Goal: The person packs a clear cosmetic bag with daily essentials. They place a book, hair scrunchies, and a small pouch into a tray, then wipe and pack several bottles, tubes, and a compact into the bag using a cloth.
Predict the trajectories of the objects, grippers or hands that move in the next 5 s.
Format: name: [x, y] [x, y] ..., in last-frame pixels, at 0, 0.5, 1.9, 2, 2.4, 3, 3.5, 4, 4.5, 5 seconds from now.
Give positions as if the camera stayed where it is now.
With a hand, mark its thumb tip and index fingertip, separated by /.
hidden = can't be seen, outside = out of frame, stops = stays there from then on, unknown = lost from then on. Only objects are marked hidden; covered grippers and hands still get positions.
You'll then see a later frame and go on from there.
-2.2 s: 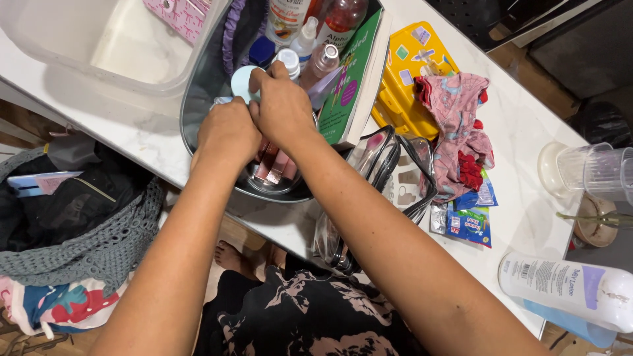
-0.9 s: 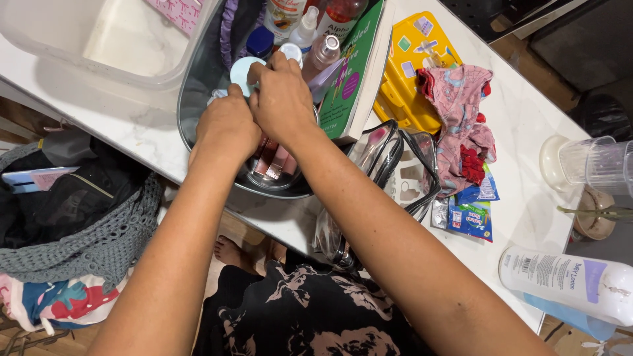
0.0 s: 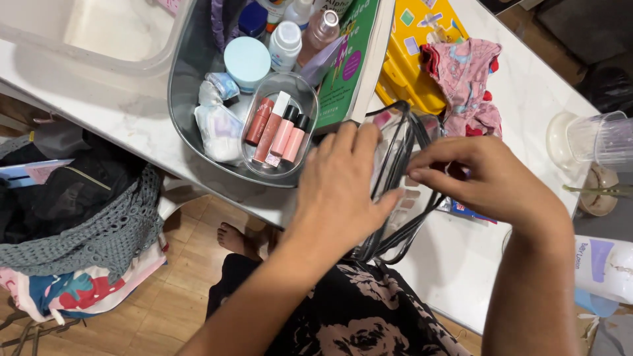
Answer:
round rose-gold cosmetic jar: hidden hidden [308, 103] [294, 105] [281, 122] hidden hidden [300, 148] [263, 116] [277, 126]
pink and red patterned cloth: [463, 89] [463, 89] [463, 89] [459, 92] [492, 99] [287, 100] [321, 135] [294, 92] [307, 123] [324, 129]
clear cosmetic bag with black trim: [388, 178] [362, 172] [375, 229] stops
left hand: [390, 184]/[374, 135] [357, 174]/[338, 140] [302, 109]/[308, 97] [284, 109]/[292, 99] [290, 115]/[287, 93] [320, 84]/[333, 49] [273, 90]/[311, 80] [269, 102]/[292, 94] [229, 60]/[262, 53] [246, 83]/[272, 84]
right hand: [419, 178]/[410, 170] [367, 213]/[367, 193] [446, 67]/[482, 28] [446, 87]/[490, 50] [525, 70]/[547, 60] [387, 97]/outside [268, 95]/[268, 84] outside/[294, 42] [291, 65]/[324, 102] [319, 92]/[347, 96]

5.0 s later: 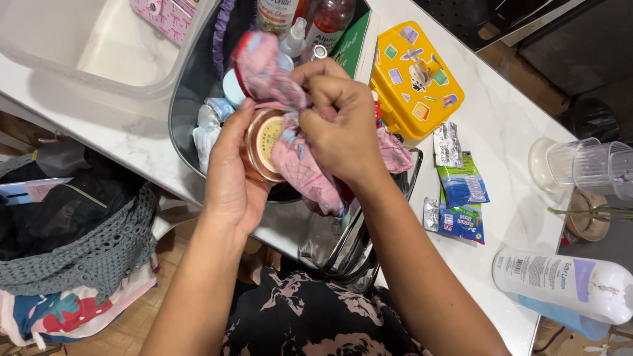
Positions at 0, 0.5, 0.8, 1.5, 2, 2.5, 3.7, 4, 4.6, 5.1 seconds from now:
round rose-gold cosmetic jar: [268, 144] [237, 143] [245, 142] [245, 130] [244, 132] [249, 133] [229, 124] [214, 112] [205, 105] [208, 103]
pink and red patterned cloth: [299, 143] [276, 132] [282, 131] [293, 132] [290, 145] [293, 162] [293, 152] [286, 148] [313, 145] [497, 33]
left hand: [240, 106]/[264, 106] [214, 100]/[244, 85] [223, 101]/[254, 99] [239, 106]/[255, 98] [200, 105]/[247, 94] [213, 106]/[236, 96] [229, 116]/[221, 99] [203, 111]/[206, 102] [194, 106]/[186, 91] [207, 120]/[179, 76]
right hand: [306, 114]/[331, 117] [251, 171]/[262, 75] [252, 141]/[255, 109] [268, 90]/[289, 56] [251, 172]/[247, 102] [241, 155]/[251, 123] [259, 110]/[264, 116] [242, 145]/[237, 114] [317, 148]/[330, 112] [528, 58]/[568, 30]

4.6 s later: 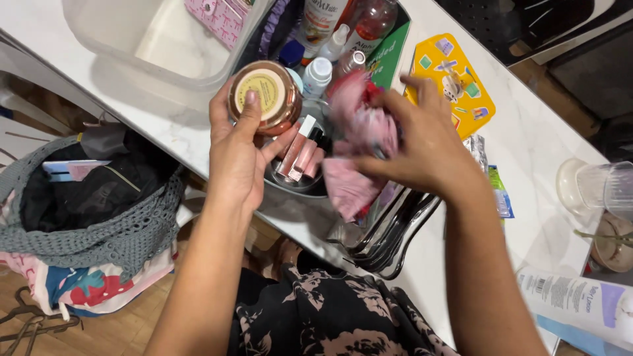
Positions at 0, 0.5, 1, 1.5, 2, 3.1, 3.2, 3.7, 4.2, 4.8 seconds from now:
round rose-gold cosmetic jar: [263, 97] [266, 96] [274, 75] [290, 76] [291, 75] [291, 73] [294, 73] [299, 74] stops
pink and red patterned cloth: [358, 143] [541, 54] [469, 93] [475, 94] [474, 94] [473, 92] [472, 93] [482, 98] stops
clear cosmetic bag with black trim: [388, 220] [388, 220] [388, 220] [388, 220] [388, 220] [388, 220] [388, 220] [388, 220] [401, 197] [398, 195]
left hand: [254, 97]/[244, 84] [262, 111]/[241, 70] [278, 86]/[246, 59] [288, 82]/[270, 55] [293, 104]/[260, 54] [292, 101]/[254, 62] [298, 103]/[263, 59] [419, 211]/[419, 197] [377, 199]/[397, 170] [371, 192]/[395, 164]
right hand: [359, 147]/[376, 115] [571, 80]/[614, 55] [446, 122]/[479, 91] [446, 123]/[481, 94] [444, 124]/[480, 95] [445, 123]/[480, 94] [445, 122]/[480, 93] [461, 147]/[495, 117] [428, 205]/[428, 182] [366, 196]/[371, 183]

